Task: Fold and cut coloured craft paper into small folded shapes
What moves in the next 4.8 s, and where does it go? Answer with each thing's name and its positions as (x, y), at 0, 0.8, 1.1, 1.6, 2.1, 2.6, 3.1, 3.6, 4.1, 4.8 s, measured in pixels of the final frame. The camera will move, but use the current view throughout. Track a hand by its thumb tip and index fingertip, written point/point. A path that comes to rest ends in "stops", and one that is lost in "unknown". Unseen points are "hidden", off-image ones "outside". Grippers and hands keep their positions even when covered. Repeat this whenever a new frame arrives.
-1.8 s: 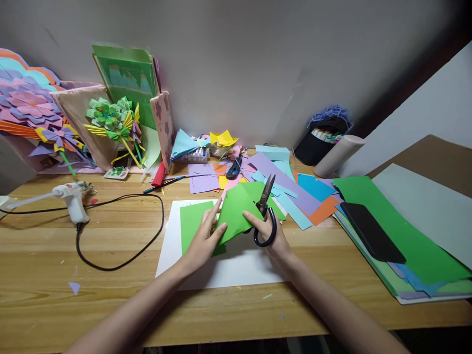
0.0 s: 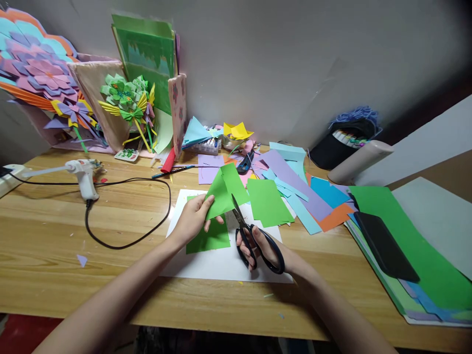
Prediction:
black scissors: (246, 229) (254, 197) (242, 197) (239, 193) (225, 214) (224, 212) stops
green paper sheet: (226, 193) (227, 192) (217, 200) (212, 190) (194, 172) (201, 177) (200, 178) (202, 182) (205, 185) (206, 188)
left hand: (218, 198)/(218, 207) (219, 201)/(219, 202) (208, 194)/(205, 207) (215, 196)/(213, 200) (193, 181)/(190, 189) (202, 187)/(198, 193) (200, 185)/(196, 193) (199, 184)/(195, 197) (202, 186)/(197, 201) (205, 189)/(200, 205)
right hand: (252, 227)/(240, 246) (229, 201)/(228, 195) (219, 206)/(220, 203) (224, 195)/(223, 204) (228, 212)/(228, 229) (228, 209)/(225, 227) (222, 213)/(229, 224) (223, 211)/(226, 226) (225, 210)/(224, 228) (219, 211)/(223, 225)

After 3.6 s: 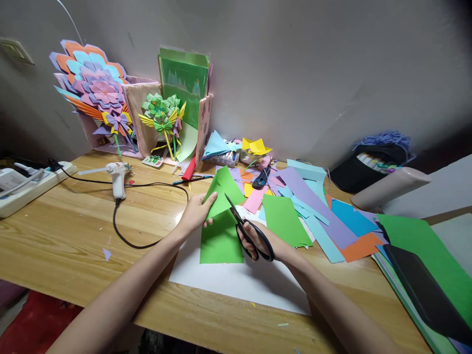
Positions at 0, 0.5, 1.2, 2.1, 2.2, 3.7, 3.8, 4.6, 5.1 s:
green paper sheet: (223, 193) (225, 196) (226, 199) (226, 208) (225, 208) (225, 215) (225, 215) (220, 225) (218, 226)
left hand: (220, 194)/(214, 207) (223, 197)/(216, 210) (225, 200)/(218, 214) (222, 198)/(215, 212) (221, 197)/(215, 212) (228, 201)/(228, 216) (228, 201)/(227, 216) (222, 198)/(215, 211) (223, 198)/(214, 211)
right hand: (244, 224)/(243, 239) (245, 223)/(241, 241) (239, 223)/(239, 237) (239, 225)/(237, 239) (236, 226)/(238, 239) (245, 222)/(236, 239) (244, 222)/(236, 239) (236, 231)/(238, 247) (231, 232)/(239, 244)

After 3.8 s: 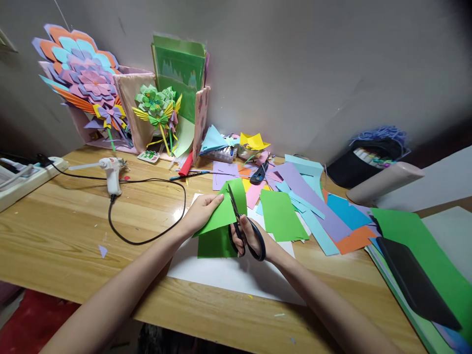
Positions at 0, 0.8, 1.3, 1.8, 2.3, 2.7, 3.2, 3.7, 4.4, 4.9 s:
black scissors: (239, 220) (236, 227) (235, 225) (235, 226) (238, 215) (262, 204) (304, 208) (322, 222) stops
green paper sheet: (222, 210) (217, 220) (215, 221) (215, 225) (217, 222) (234, 203) (231, 202) (252, 220) (269, 208) (273, 207)
green paper sheet: (216, 244) (216, 244) (216, 244) (216, 244) (216, 244) (216, 244) (216, 244) (216, 244) (219, 231) (202, 179)
left hand: (225, 197)/(225, 211) (220, 193)/(213, 206) (220, 193)/(211, 207) (223, 197)/(216, 209) (220, 194)/(215, 207) (232, 206)/(224, 216) (228, 205)/(224, 205) (241, 223)/(241, 214) (214, 213)/(207, 200) (191, 177)/(184, 174)
right hand: (241, 217)/(233, 234) (233, 226)/(236, 242) (229, 227)/(236, 239) (232, 225)/(234, 238) (227, 219)/(235, 230) (249, 208)/(253, 220) (297, 212)/(303, 219) (279, 216)/(276, 216) (284, 210)/(282, 215) (262, 224)/(258, 218)

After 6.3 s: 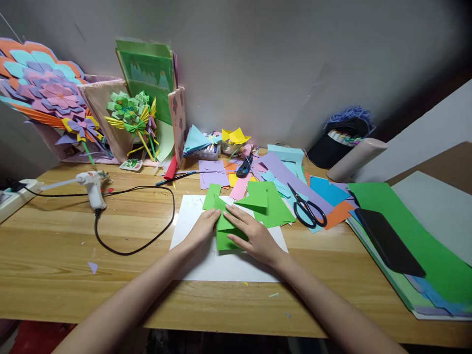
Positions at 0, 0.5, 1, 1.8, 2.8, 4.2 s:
green paper sheet: (229, 230) (236, 227) (237, 230) (237, 240) (238, 243) (229, 225)
left hand: (226, 210)/(227, 216) (236, 220)/(234, 218) (238, 225)/(237, 226) (236, 226)/(234, 229) (238, 231)/(233, 233) (226, 212)/(221, 214)
right hand: (234, 232)/(225, 212) (240, 219)/(244, 222) (240, 219)/(242, 222) (248, 209)/(248, 213) (259, 199)/(254, 206) (234, 228)/(241, 235)

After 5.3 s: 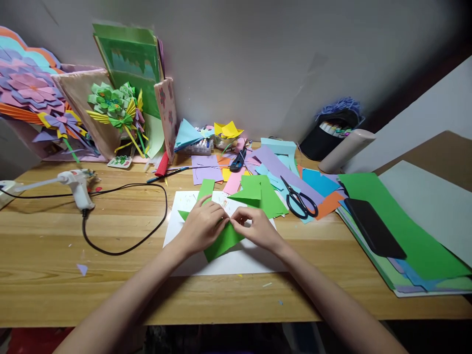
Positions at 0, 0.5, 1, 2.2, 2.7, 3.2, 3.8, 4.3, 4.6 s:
black scissors: (296, 197) (296, 197) (296, 197) (252, 204) (236, 221) stops
green paper sheet: (221, 239) (228, 231) (240, 221) (209, 183) (214, 185) stops
left hand: (226, 220)/(228, 222) (209, 215)/(209, 218) (201, 198)/(202, 196) (198, 190)/(197, 201) (202, 194)/(199, 207) stops
right hand: (233, 223)/(232, 227) (242, 214)/(244, 218) (255, 206)/(255, 210) (265, 202)/(245, 219) (242, 221)/(232, 236) (243, 219)/(232, 237) (244, 221)/(232, 238) (244, 220)/(231, 238) (240, 220)/(232, 237)

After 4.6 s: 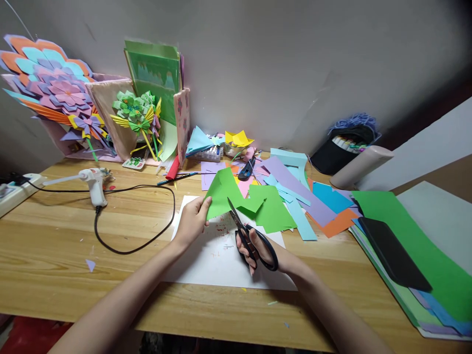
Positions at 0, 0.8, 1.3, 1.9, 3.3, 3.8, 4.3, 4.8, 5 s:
black scissors: (241, 229) (239, 229) (239, 227) (240, 223) (244, 223) (243, 224) (233, 234) stops
green paper sheet: (223, 194) (224, 195) (225, 197) (227, 199) (230, 206) (227, 214) (215, 230) stops
left hand: (212, 200)/(208, 213) (214, 200)/(210, 212) (216, 202)/(213, 214) (219, 203)/(214, 217) (225, 208)/(219, 222) (226, 209)/(219, 223) (216, 203)/(210, 217) stops
right hand: (249, 230)/(239, 246) (242, 233)/(239, 244) (242, 232)/(236, 244) (240, 228)/(235, 240) (244, 225)/(237, 237) (241, 229)/(237, 238) (233, 236)/(230, 253) (230, 237)/(229, 248) (229, 236)/(230, 246)

